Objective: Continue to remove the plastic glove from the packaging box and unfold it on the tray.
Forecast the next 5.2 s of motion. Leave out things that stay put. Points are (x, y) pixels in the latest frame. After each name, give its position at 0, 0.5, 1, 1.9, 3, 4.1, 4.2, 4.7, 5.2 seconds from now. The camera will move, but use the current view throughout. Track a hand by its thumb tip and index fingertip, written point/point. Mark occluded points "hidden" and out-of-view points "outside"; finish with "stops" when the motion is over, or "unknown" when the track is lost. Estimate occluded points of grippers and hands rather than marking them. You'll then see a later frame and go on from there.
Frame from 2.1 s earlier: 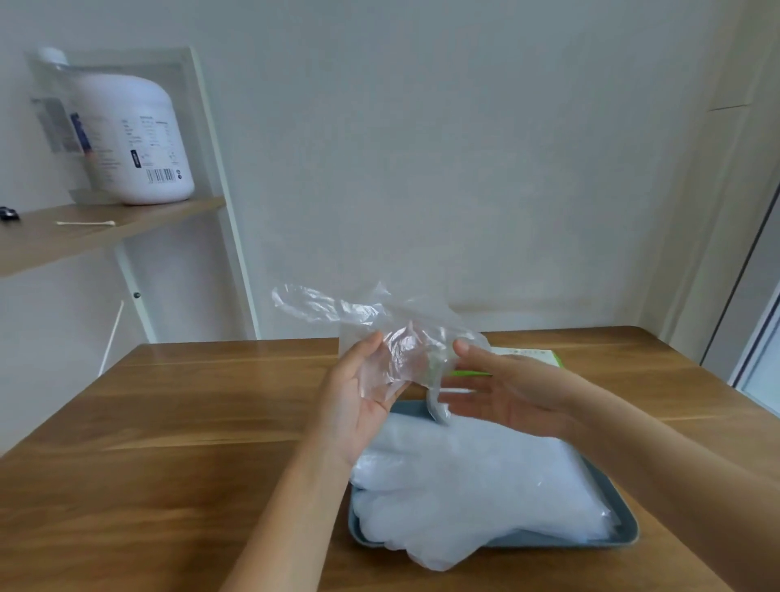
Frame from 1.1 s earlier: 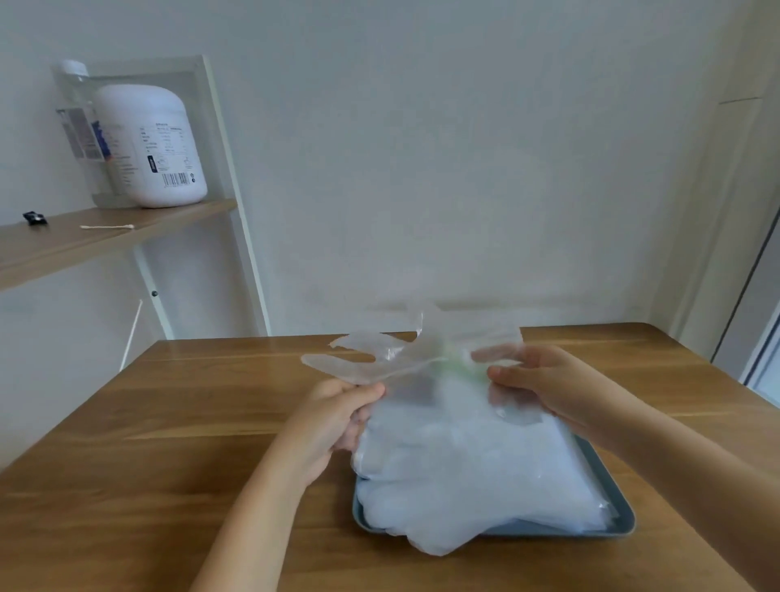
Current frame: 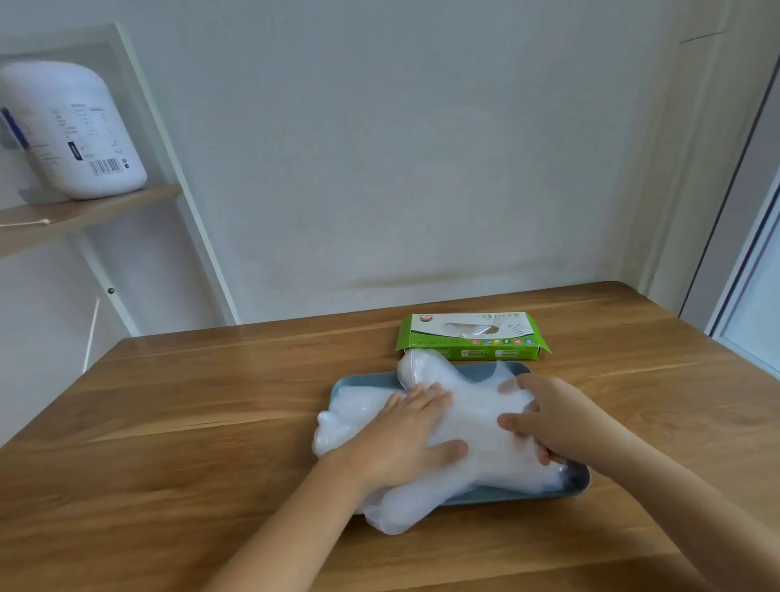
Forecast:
clear plastic glove: (448, 433) (446, 441) (440, 449) (440, 449) (440, 449) (440, 449) (440, 449) (440, 449) hidden
clear plastic glove: hidden hidden hidden (466, 336) (494, 306) (411, 351) (410, 350) (440, 356) (406, 358)
left hand: (467, 439)/(454, 383) (439, 486)/(424, 389) (393, 366)/(392, 348) (444, 339)/(441, 312) (415, 253)/(443, 273) (353, 318)/(382, 318) (353, 316)/(384, 317) (330, 286)/(371, 299) (323, 317)/(383, 308)
right hand: (497, 414)/(499, 386) (510, 477)/(469, 394) (484, 324)/(474, 322) (463, 337)/(467, 334) (476, 252)/(481, 247) (415, 389)/(400, 326) (417, 355)/(406, 328) (436, 295)/(399, 316) (409, 257)/(409, 299)

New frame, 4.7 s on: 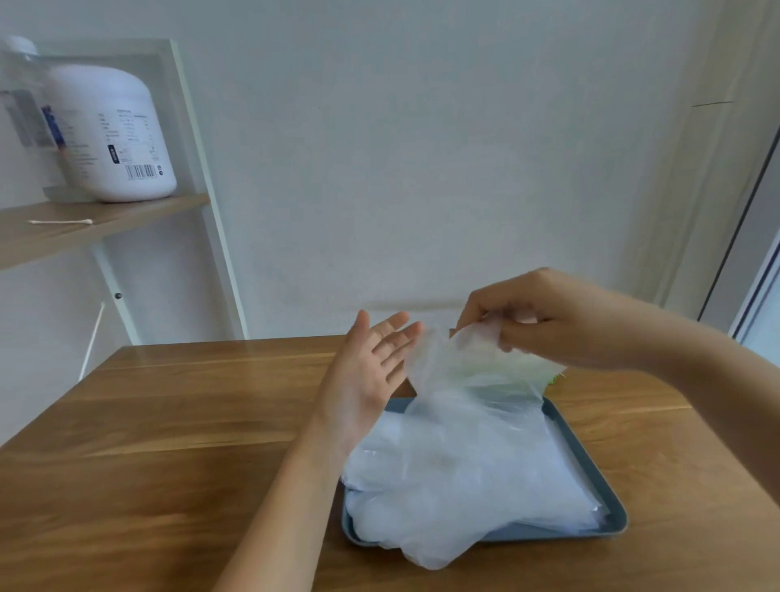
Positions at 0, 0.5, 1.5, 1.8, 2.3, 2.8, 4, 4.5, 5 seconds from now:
clear plastic glove: (478, 385) (442, 385) (461, 471) (478, 464) (469, 473) (460, 477) stops
clear plastic glove: hidden hidden hidden hidden hidden hidden (482, 361) (533, 282) (519, 361)
green and white glove box: (500, 378) (500, 378) (500, 378) (500, 378) (500, 378) (500, 378) (483, 363) (494, 362) (491, 366)
left hand: (373, 307)/(404, 322) (384, 338)/(428, 333) (425, 368)/(428, 358) (502, 475)/(474, 416) (517, 521)/(467, 419) (463, 505)/(401, 413) (451, 369)/(447, 345) (448, 367)/(445, 348) (479, 304)/(492, 326)
right hand: (492, 323)/(456, 342) (467, 284)/(465, 326) (542, 416)/(525, 438) (537, 424)/(523, 443) (490, 479)/(461, 431) (525, 492)/(499, 420) (478, 363)/(477, 359) (552, 247)/(547, 254) (504, 309)/(502, 330)

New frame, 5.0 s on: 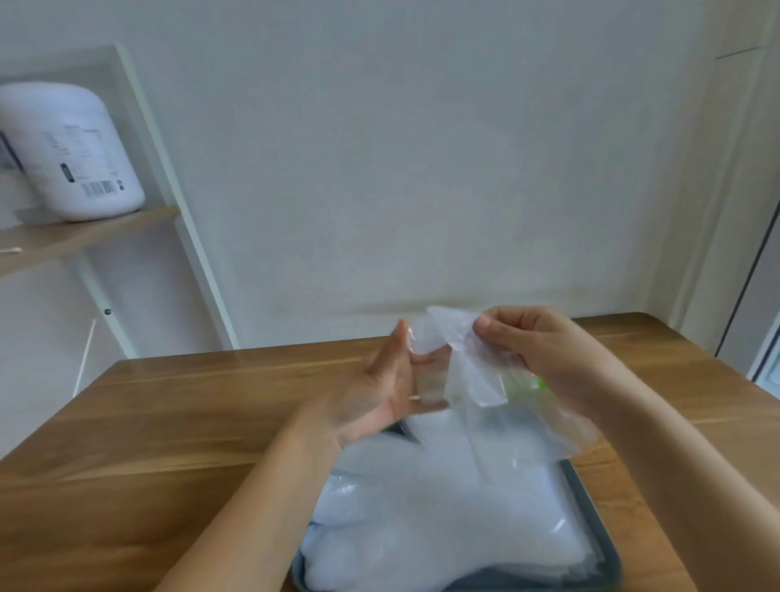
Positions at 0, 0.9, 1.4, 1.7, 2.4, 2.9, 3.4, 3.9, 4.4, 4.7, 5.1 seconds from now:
clear plastic glove: (487, 385) (396, 385) (455, 406) (464, 401) (429, 448) (439, 492) (455, 494) (446, 500) (439, 504) stops
green and white glove box: (506, 385) (506, 385) (506, 385) (506, 385) (506, 385) (506, 385) (506, 385) (506, 385) (506, 385) (506, 385) (468, 373)
left hand: (424, 324)/(465, 339) (374, 377)/(372, 369) (366, 365)/(397, 327) (369, 387)/(427, 376) (353, 422)/(349, 423) (355, 361)/(362, 366) (476, 543)/(434, 442) (468, 568)/(421, 434) (385, 502)/(383, 424) (410, 375)/(414, 357) (416, 389)/(413, 350)
right hand: (473, 321)/(469, 347) (415, 382)/(426, 389) (382, 309)/(373, 332) (408, 264)/(398, 279) (493, 414)/(482, 412) (520, 469)/(507, 451) (540, 465)/(533, 439) (491, 551)/(460, 457) (517, 495)/(487, 446) (478, 356)/(470, 358) (448, 368)/(455, 374)

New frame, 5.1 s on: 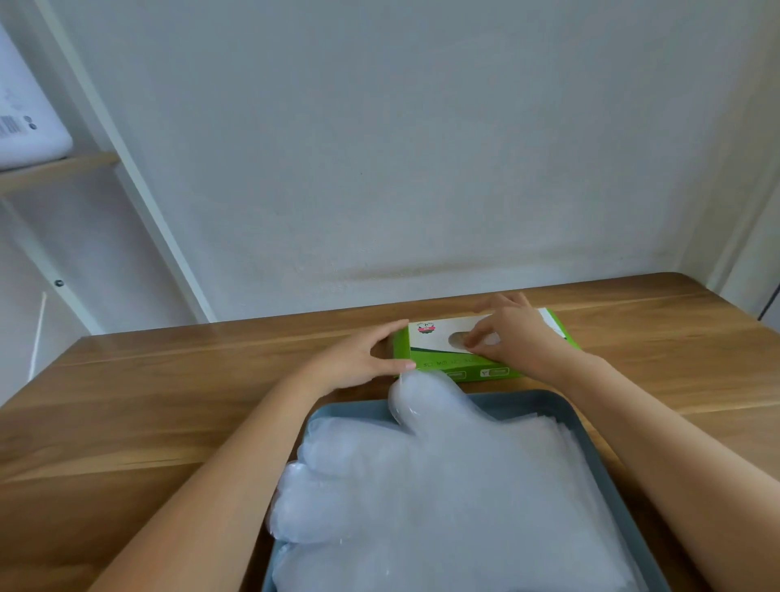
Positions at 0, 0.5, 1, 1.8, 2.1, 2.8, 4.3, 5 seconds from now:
clear plastic glove: hidden (480, 335) (500, 285) (478, 304) (475, 327) (422, 363) (444, 433) (464, 462)
left hand: (415, 366)/(412, 320) (414, 366)/(424, 326) (413, 368)/(422, 327) (409, 306)/(422, 309) (473, 309)/(476, 308) (369, 363)/(383, 348) (351, 424)/(333, 441) (483, 516)/(502, 495)
right hand: (453, 341)/(460, 347) (478, 317)/(484, 326) (545, 230)/(518, 223) (482, 225)/(461, 236) (434, 253)/(427, 272) (452, 384)/(426, 352) (500, 396)/(525, 441) (504, 424)/(533, 459)

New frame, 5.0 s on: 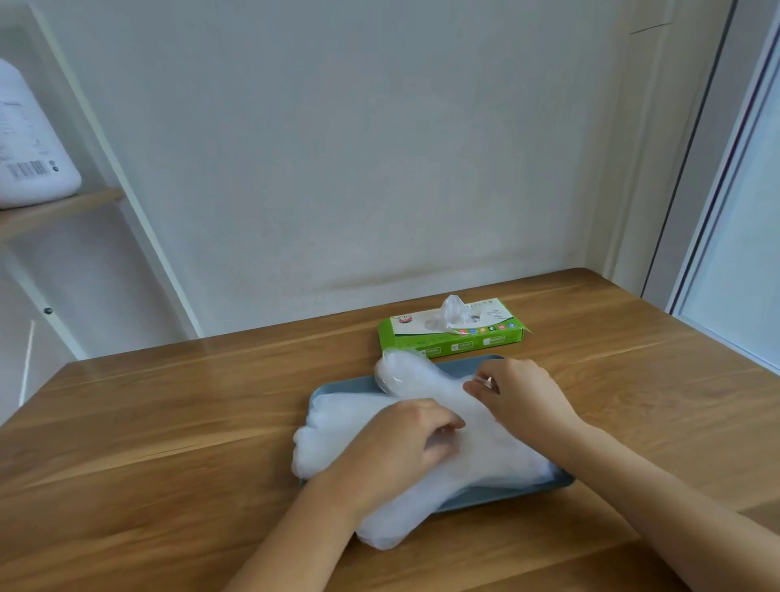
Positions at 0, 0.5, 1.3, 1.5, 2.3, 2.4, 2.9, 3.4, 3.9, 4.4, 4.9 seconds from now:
clear plastic glove: (439, 433) (435, 438) (424, 444) (423, 446) (423, 461) (423, 461) (423, 461) (423, 461) (423, 461) (423, 461) hidden
clear plastic glove: (455, 311) (455, 311) (455, 311) (455, 311) (448, 317) (450, 318) (458, 274) (454, 347) (406, 364) (376, 373) (417, 429)
left hand: (456, 437)/(468, 423) (463, 462)/(414, 367) (457, 471)/(418, 387) (419, 493)/(389, 390) (415, 340)/(413, 312) (415, 344)/(414, 316) (427, 292)/(418, 294) (438, 310)/(431, 308) (349, 315)/(355, 343) (305, 347)/(305, 376) (309, 378)/(277, 355)
right hand: (465, 377)/(488, 397) (474, 379)/(481, 362) (469, 475)/(435, 401) (530, 481)/(467, 399) (447, 324)/(432, 299) (448, 317)/(443, 310) (468, 238)/(460, 250) (433, 280)/(433, 323) (471, 284)/(407, 340) (418, 354)/(413, 360) (455, 387)/(446, 379)

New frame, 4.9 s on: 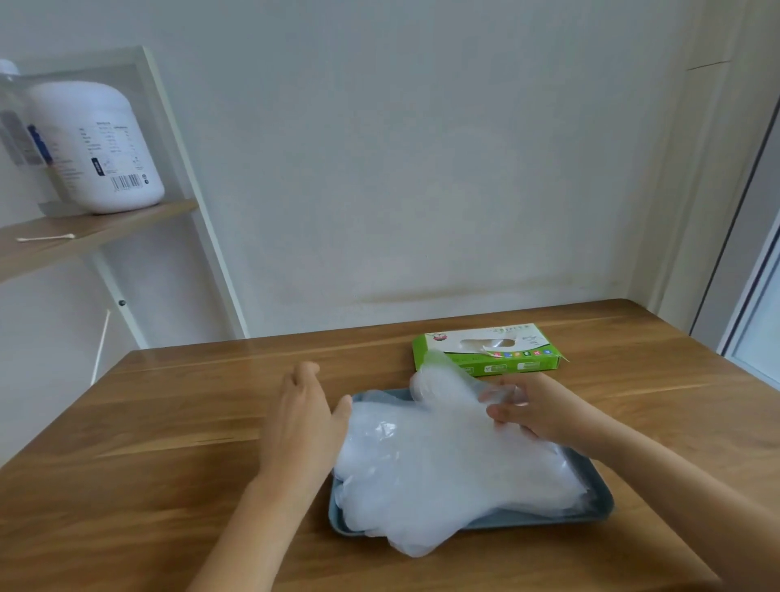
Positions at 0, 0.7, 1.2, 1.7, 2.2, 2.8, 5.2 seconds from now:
clear plastic glove: (445, 446) (462, 461) (449, 462) (450, 469) stops
left hand: (348, 385)/(320, 360) (478, 481)/(446, 407) (413, 506)/(404, 405) (422, 350)/(408, 325) (435, 362)/(436, 335) (433, 363)/(435, 336) (406, 301)/(412, 319)
right hand: (486, 408)/(478, 399) (492, 398)/(472, 371) (535, 498)/(487, 415) (480, 333)/(472, 333) (460, 350)/(462, 354) (481, 332)/(482, 336) (497, 309)/(445, 341)

